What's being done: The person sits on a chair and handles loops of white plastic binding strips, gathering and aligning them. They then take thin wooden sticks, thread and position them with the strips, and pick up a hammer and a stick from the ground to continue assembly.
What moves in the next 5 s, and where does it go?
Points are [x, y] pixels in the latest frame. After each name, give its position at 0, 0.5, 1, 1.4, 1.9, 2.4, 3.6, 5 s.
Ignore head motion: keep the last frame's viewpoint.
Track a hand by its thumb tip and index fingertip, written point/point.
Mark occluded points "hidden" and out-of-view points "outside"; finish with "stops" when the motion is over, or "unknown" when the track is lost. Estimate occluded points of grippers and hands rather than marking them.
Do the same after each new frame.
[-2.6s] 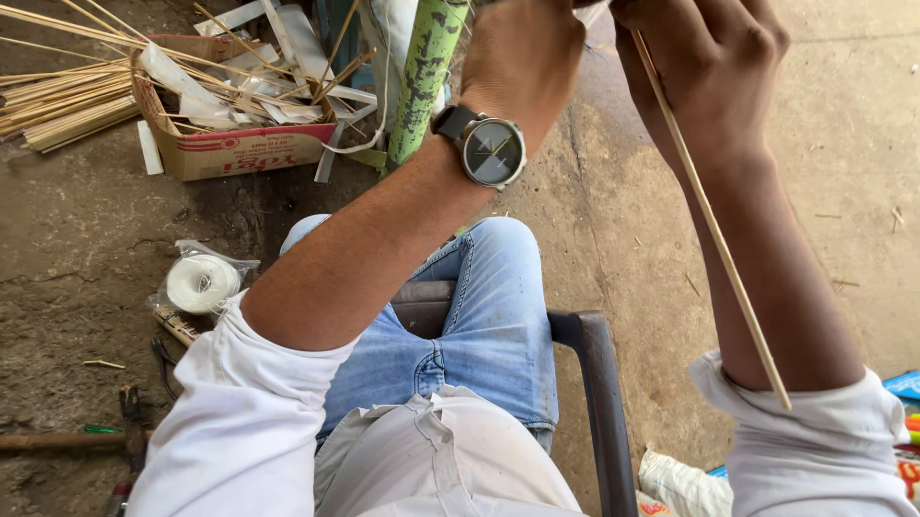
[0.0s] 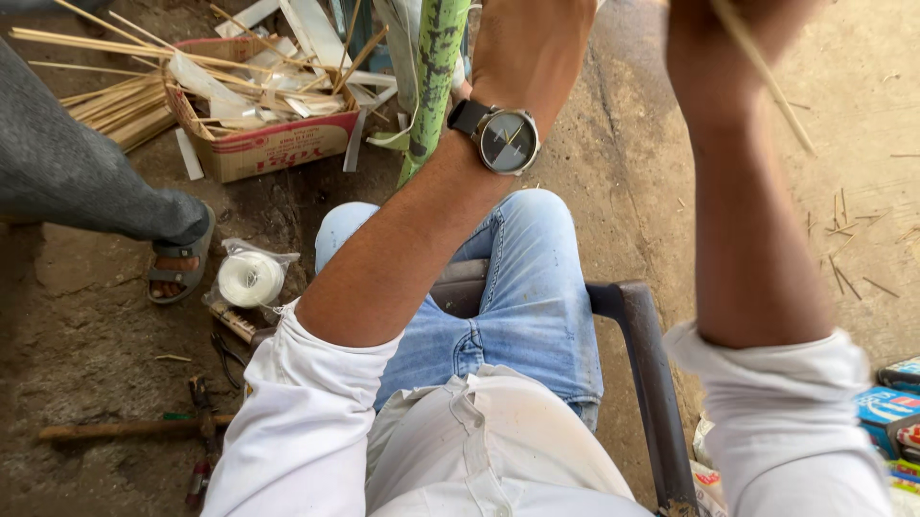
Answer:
thin wooden stick: hidden [827, 153] [753, 154] [725, 183] [718, 187] [736, 184] [819, 126] hidden
bundle of white loops: hidden [570, 37] [590, 42] [617, 11] [613, 20] [613, 16] [595, 27] [567, 22]
left hand: [532, 24]/[539, 40] outside outside outside outside outside outside/[503, 6] [510, 12]/[498, 45]

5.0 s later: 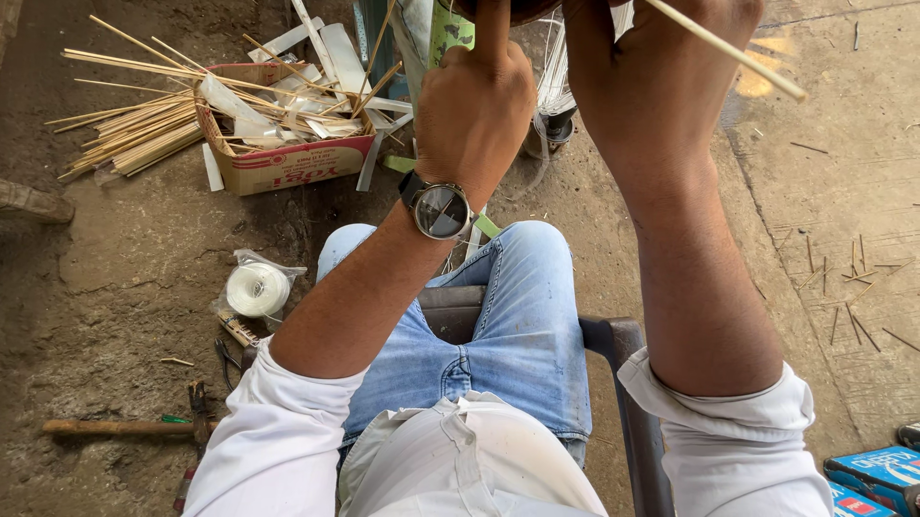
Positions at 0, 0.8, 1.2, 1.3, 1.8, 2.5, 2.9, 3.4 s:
thin wooden stick: hidden hidden hidden [724, 21] [602, 91] [517, 75] [535, 113] [551, 82]
bundle of white loops: [555, 72] [554, 68] [554, 68] [548, 68] [537, 93] hidden hidden [556, 54]
round brown motor stator: [526, 7] [526, 5] [528, 6] [525, 6] [503, 5] [499, 14] [498, 17] hidden
left hand: [503, 60]/[490, 89] [501, 67]/[486, 81] [500, 65]/[487, 83] [502, 65]/[489, 85] [516, 86]/[489, 94] outside outside outside/[447, 2]

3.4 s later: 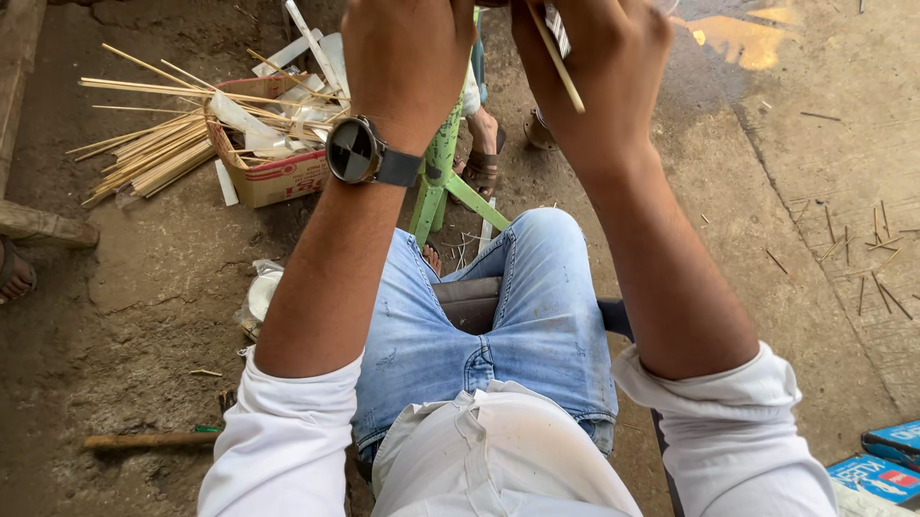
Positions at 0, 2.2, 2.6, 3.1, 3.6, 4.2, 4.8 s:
thin wooden stick: [555, 57] hidden hidden [761, 128] [669, 199] [662, 211] [655, 222]
bundle of white loops: [558, 32] [629, 13] [602, 32] [573, 51] [593, 49] hidden hidden
left hand: outside outside outside outside [448, 1]/[420, 8] [169, 376]/[154, 374] [238, 457]/[212, 467]

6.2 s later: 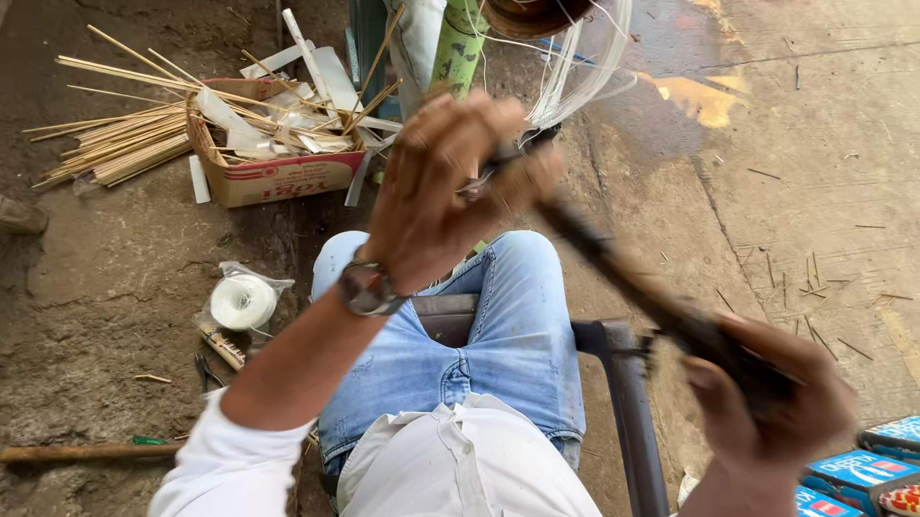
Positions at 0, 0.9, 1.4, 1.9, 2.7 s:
bundle of white loops: [578, 72] [550, 95] hidden hidden [574, 90]
hammer with dark wooden handle: [632, 280] [600, 157] [594, 152] [560, 119] [166, 347]
left hand: [529, 169]/[538, 151] [503, 17]/[496, 1] unknown
right hand: [697, 355]/[736, 310] [616, 286]/[662, 257] [589, 265]/[625, 211] [566, 214]/[599, 173] [602, 211]/[584, 200]

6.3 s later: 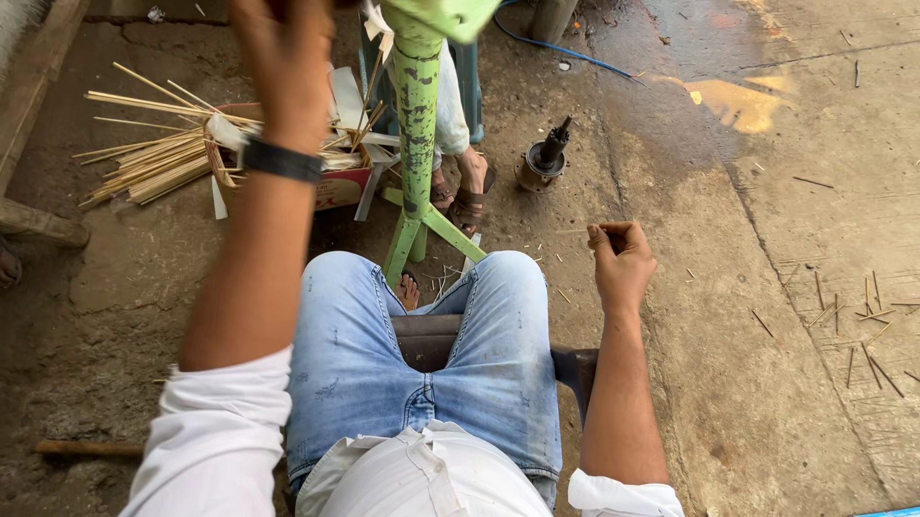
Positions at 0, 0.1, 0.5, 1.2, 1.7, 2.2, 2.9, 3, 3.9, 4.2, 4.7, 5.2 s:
thin wooden stick: [586, 231] [587, 224] [611, 164] hidden hidden hidden hidden hidden [628, 223] [621, 215] [610, 214] [611, 214]
bundle of white loops: hidden hidden [306, 73] [330, 54] [316, 26] [312, 23] [315, 22] [314, 25] hidden hidden hidden hidden
round brown motor stator: hidden hidden [490, 23] outside outside outside outside outside [483, 5] outside outside [442, 0]
right hand: [593, 224]/[599, 227] [596, 221]/[602, 224] [633, 196]/[649, 200] outside outside outside outside outside [631, 233]/[635, 238] [627, 230]/[633, 234] [618, 228]/[625, 232] [619, 226]/[625, 231]

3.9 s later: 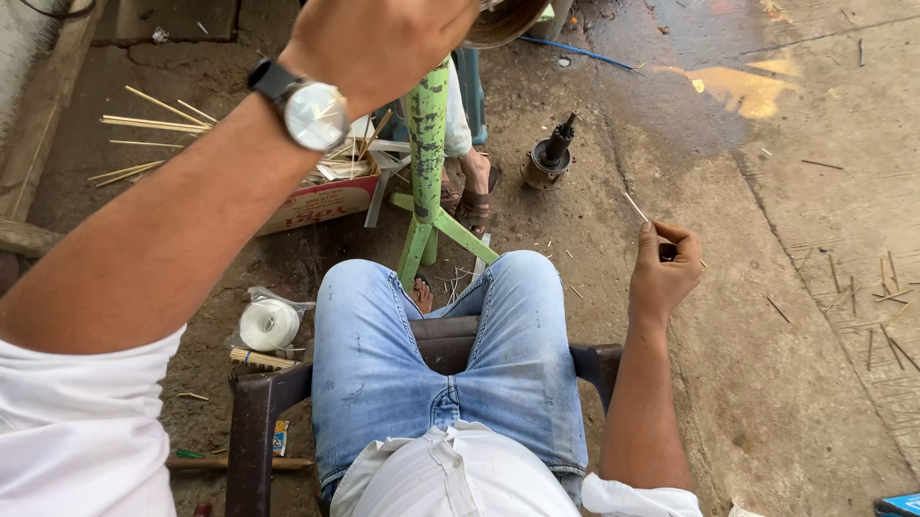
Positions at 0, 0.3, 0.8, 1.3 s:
thin wooden stick: [643, 217] [635, 210] [624, 209] [624, 209]
round brown motor stator: [496, 14] [473, 8] [476, 6] [457, 13]
left hand: [442, 2]/outside [430, 23]/[433, 11] [406, 23]/outside [431, 9]/[419, 7]

